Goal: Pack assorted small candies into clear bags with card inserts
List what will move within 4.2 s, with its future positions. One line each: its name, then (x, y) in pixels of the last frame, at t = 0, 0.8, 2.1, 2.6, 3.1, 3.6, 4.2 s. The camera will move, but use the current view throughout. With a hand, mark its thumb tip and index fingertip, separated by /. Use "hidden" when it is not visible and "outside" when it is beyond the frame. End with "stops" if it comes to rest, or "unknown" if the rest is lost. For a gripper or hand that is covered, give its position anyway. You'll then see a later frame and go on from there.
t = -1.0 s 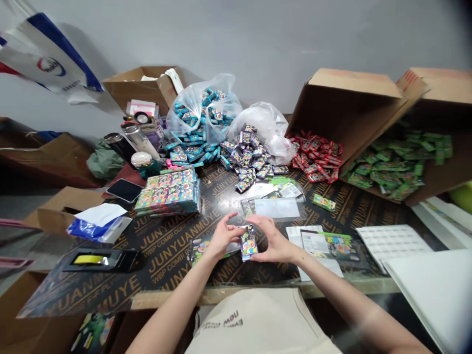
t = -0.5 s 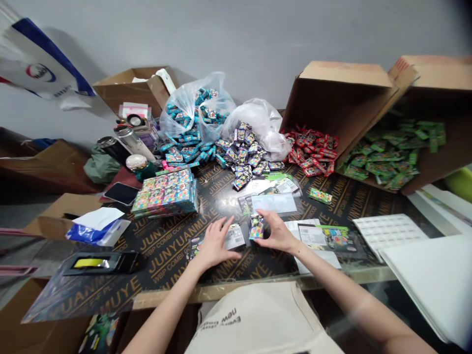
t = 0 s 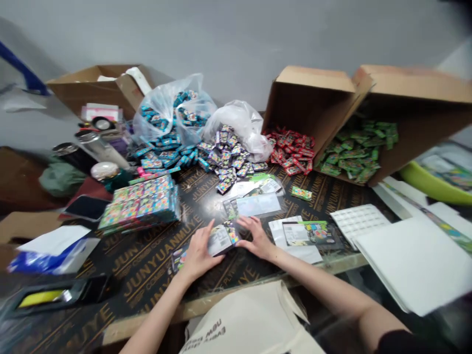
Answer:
clear bag with card insert: (206, 247) (222, 242) (210, 250) (217, 245) (201, 252) (209, 248) (230, 240)
red candy packet: hidden (296, 168) (245, 235) hidden hidden hidden hidden
green candy packet: (301, 194) (301, 194) (301, 194) (301, 194) (243, 247) (246, 229) hidden
left hand: (222, 254)/(217, 222) (223, 255)/(225, 231) (220, 262)/(216, 226) (222, 253)/(217, 221) (247, 237)/(247, 229) (223, 262)/(220, 225) (227, 228)/(222, 217)
right hand: (237, 252)/(234, 226) (293, 171)/(295, 171) (249, 249)/(245, 219) (259, 221)/(262, 197) (258, 241)/(242, 225) (247, 243)/(242, 216) (242, 207)/(245, 197)

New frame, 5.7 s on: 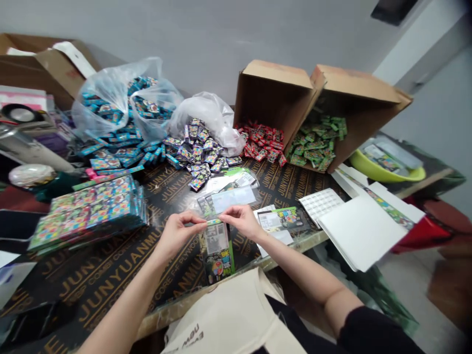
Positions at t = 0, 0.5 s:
left hand: (208, 225)/(206, 228) (217, 227)/(221, 227)
right hand: (223, 218)/(221, 219) (265, 205)/(261, 196)

